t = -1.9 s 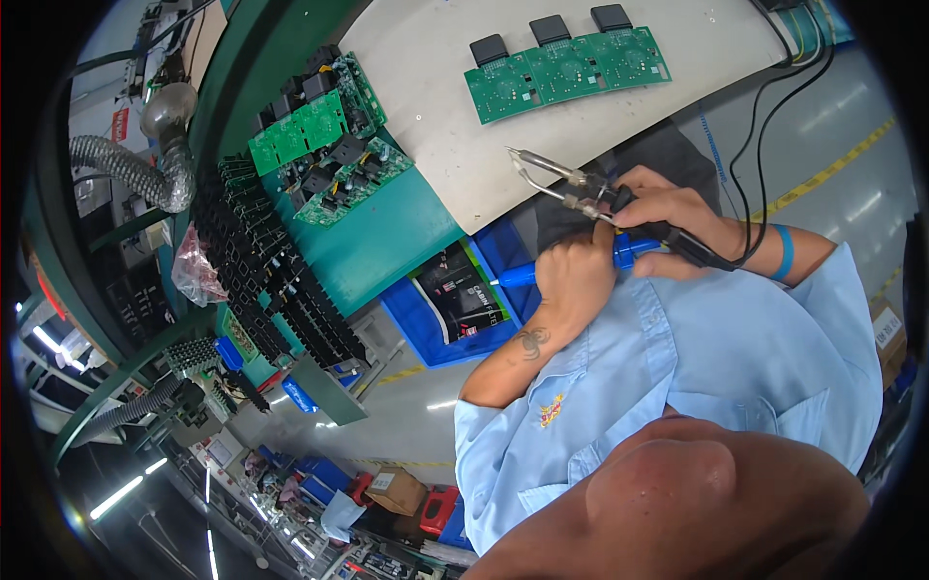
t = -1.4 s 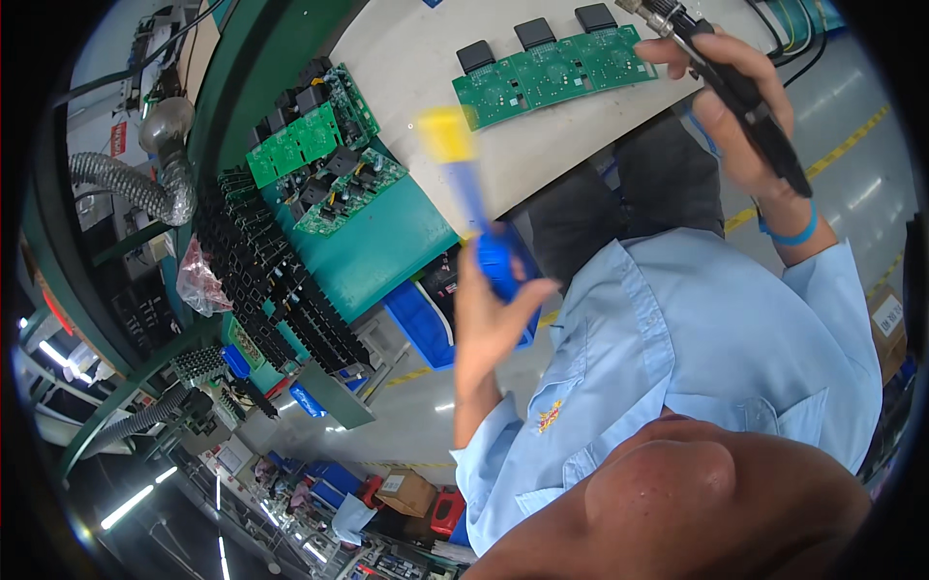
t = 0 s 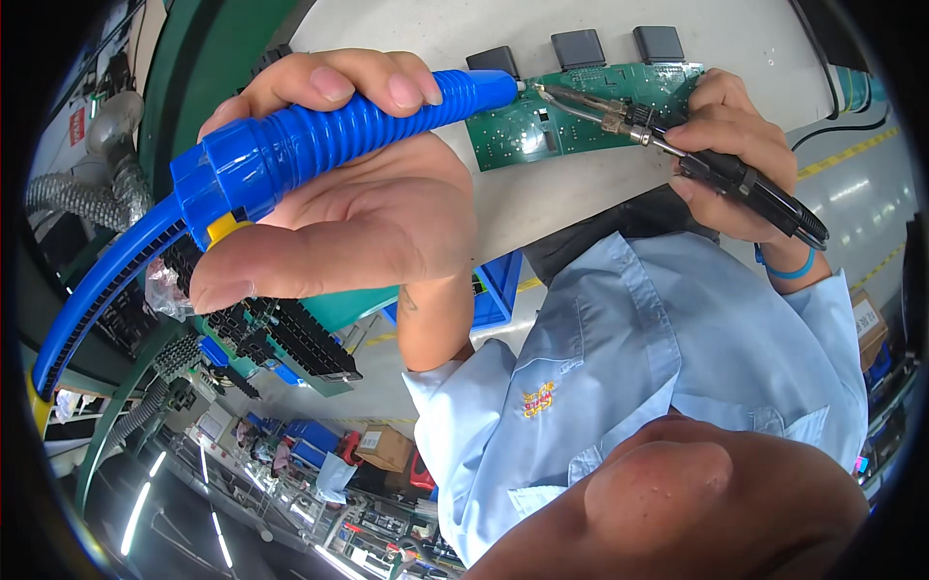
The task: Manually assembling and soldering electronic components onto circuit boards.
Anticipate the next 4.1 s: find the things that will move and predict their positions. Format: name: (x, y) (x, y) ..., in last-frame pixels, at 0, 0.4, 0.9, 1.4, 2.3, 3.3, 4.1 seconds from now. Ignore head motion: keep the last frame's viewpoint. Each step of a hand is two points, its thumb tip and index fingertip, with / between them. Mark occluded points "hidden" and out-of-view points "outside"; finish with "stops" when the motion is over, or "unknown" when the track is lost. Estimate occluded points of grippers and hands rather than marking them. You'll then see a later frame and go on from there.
black soldering iron with solder feeder: (697, 157) (695, 157) (696, 152) (723, 133) (711, 91) (723, 95) (710, 136)
blue desoldering pump: (247, 162) (249, 168) (252, 163) (223, 282) hidden hidden hidden
left hand: (208, 318)/(208, 113) (218, 319)/(213, 105) (223, 313)/(217, 100) (230, 437)/(157, 281) unknown
right hand: (680, 187)/(661, 143) (681, 189)/(662, 141) (683, 182)/(663, 136) (714, 175)/(698, 120) (689, 106)/(694, 67) (637, 120)/(633, 74) (653, 127)/(652, 89)

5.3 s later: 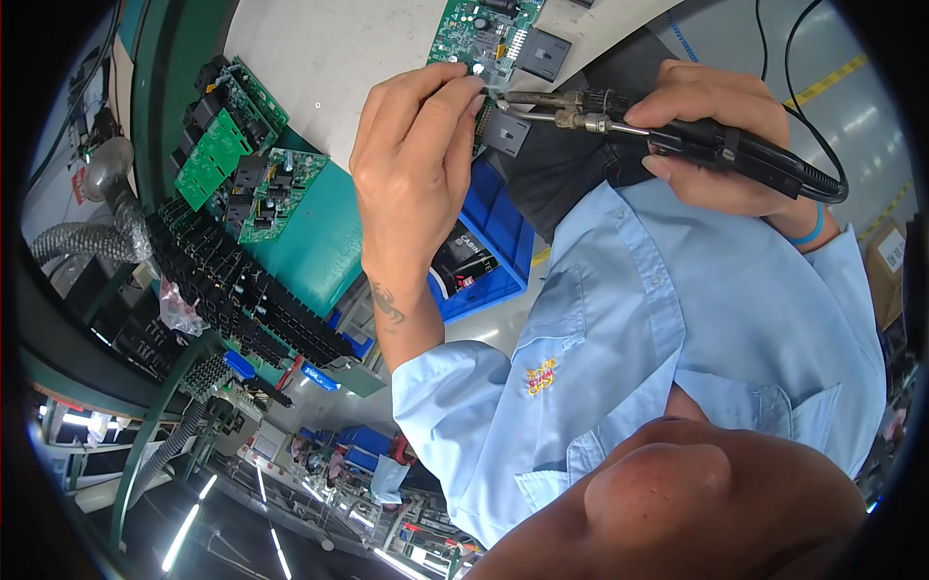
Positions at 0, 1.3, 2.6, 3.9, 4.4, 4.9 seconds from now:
black soldering iron with solder feeder: (671, 135) (642, 31) (609, 22) hidden hidden hidden
right hand: (643, 101)/(634, 37) (541, 16)/outside (537, 22)/outside unknown

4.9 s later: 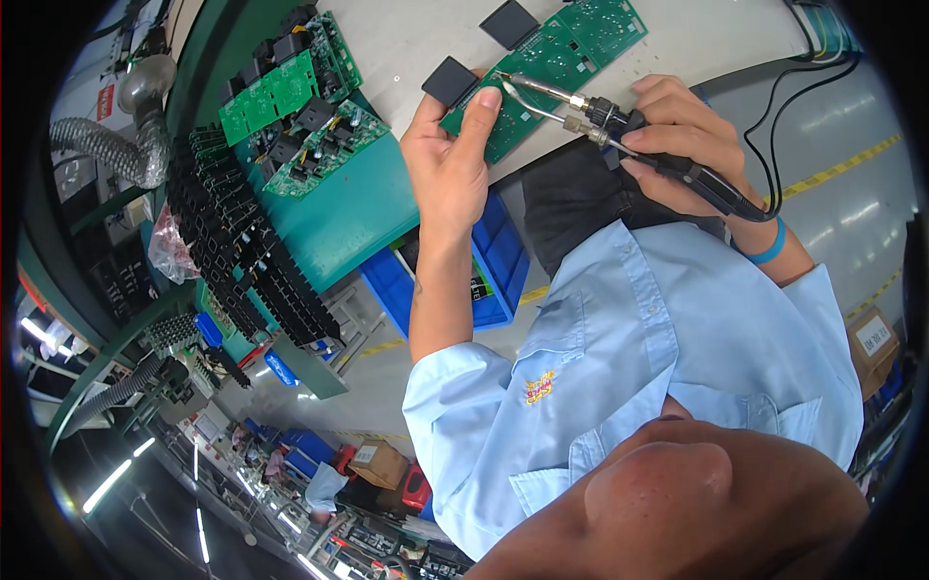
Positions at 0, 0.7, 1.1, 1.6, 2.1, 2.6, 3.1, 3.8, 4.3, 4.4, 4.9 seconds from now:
dark green circuit board with three connectors: (546, 70) (542, 71) (542, 69) (545, 64) (546, 69) (551, 61) (552, 62) (555, 52) (551, 54) (551, 52) (547, 59)
left hand: (488, 94)/(481, 74) (489, 95)/(483, 78) (491, 95)/(483, 76) (479, 90)/(475, 69) (464, 99)/(463, 74) (458, 99)/(462, 73) (457, 109)/(453, 75) (468, 115)/(458, 68) (465, 120)/(449, 68) (464, 120)/(449, 68) (471, 125)/(455, 90)

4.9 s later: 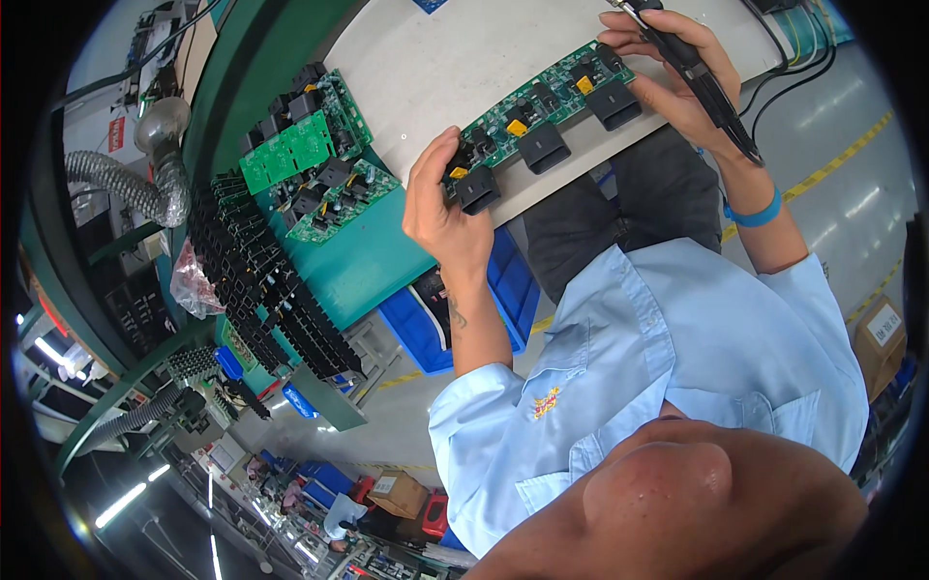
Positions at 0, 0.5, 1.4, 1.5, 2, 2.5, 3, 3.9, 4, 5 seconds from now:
black soldering iron with solder feeder: (679, 58) (633, 83) (647, 81) (681, 58) (669, 44) (670, 34) (670, 34) (676, 41) (677, 71) hidden
dark green circuit board with three connectors: (534, 112) (536, 127) (540, 119) (541, 117) (526, 114) (233, 55) (269, 44) stops
green circuit board with two connectors: (343, 200) (343, 200) (343, 200) (343, 200) (343, 200) (343, 200) (343, 200) (484, 132) (509, 109) (571, 100)
left hand: (473, 171)/(457, 142) (491, 167)/(490, 150) (489, 168)/(487, 141) (483, 166)/(483, 137) (451, 188)/(445, 155) (206, 127)/(190, 97) (303, 185)/(270, 157) (432, 114)/(430, 102) (449, 99)/(444, 89) (502, 161)/(504, 133)
right hand: (605, 69)/(597, 16) (605, 93)/(593, 28) (620, 86)/(611, 29) (633, 64)/(624, 12) (627, 40)/outside (651, 43)/outside (643, 43)/outside (628, 36)/outside (626, 60)/(630, 14) unknown

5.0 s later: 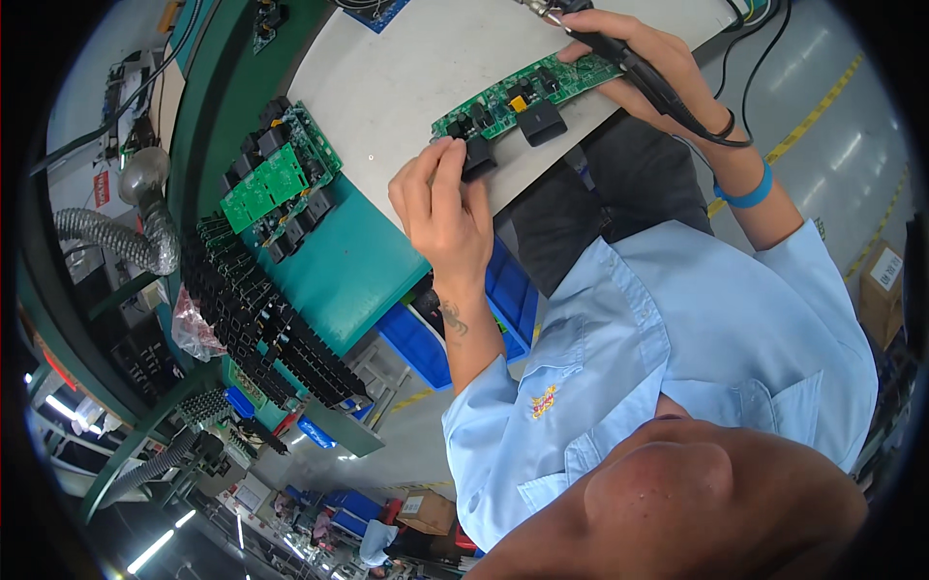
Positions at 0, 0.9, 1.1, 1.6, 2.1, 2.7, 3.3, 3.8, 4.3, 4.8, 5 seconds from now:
green circuit board with two connectors: (525, 99) (526, 100) (525, 99) (535, 107) (515, 120) (509, 116) (512, 115) (509, 117) (516, 124) (265, 195) (199, 142)
left hand: (468, 171)/(462, 143) (495, 170)/(455, 136) (497, 170)/(456, 137) (491, 185)/(484, 136) (475, 162)/(451, 130) (433, 143)/(419, 127) (398, 157)/(413, 135) (391, 154)/(407, 132) (394, 145)/(422, 123) (262, 278)/(236, 255) (200, 210)/(177, 195)

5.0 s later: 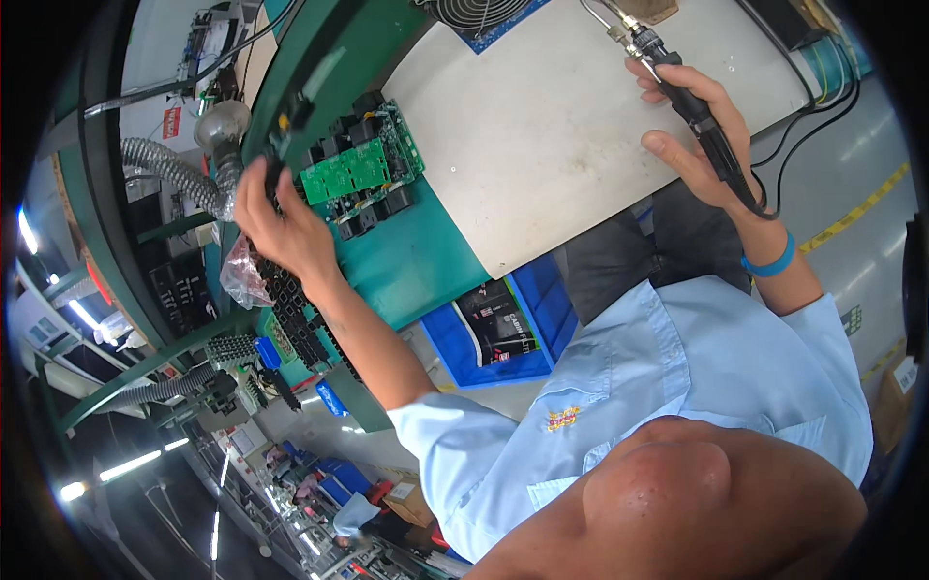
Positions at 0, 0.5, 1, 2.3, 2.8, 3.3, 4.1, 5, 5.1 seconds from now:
black soldering iron with solder feeder: hidden hidden hidden (698, 94) (709, 89) (709, 106) (718, 108) (688, 107) (687, 105)
green circuit board with two connectors: (295, 116) (306, 91) (306, 91) (306, 91) hidden hidden hidden hidden hidden
bright green circuit board with three connectors: (344, 173) (344, 173) (350, 166) (564, 138) (569, 136) (585, 143) stops
left hand: (283, 176)/(263, 159) (311, 179)/(295, 157) (329, 153)/(330, 121) (479, 144)/(472, 119) (483, 156)/(476, 132) (545, 220)/(506, 186) (566, 218)/(513, 170) (591, 210)/(562, 164) (593, 210)/(567, 164)

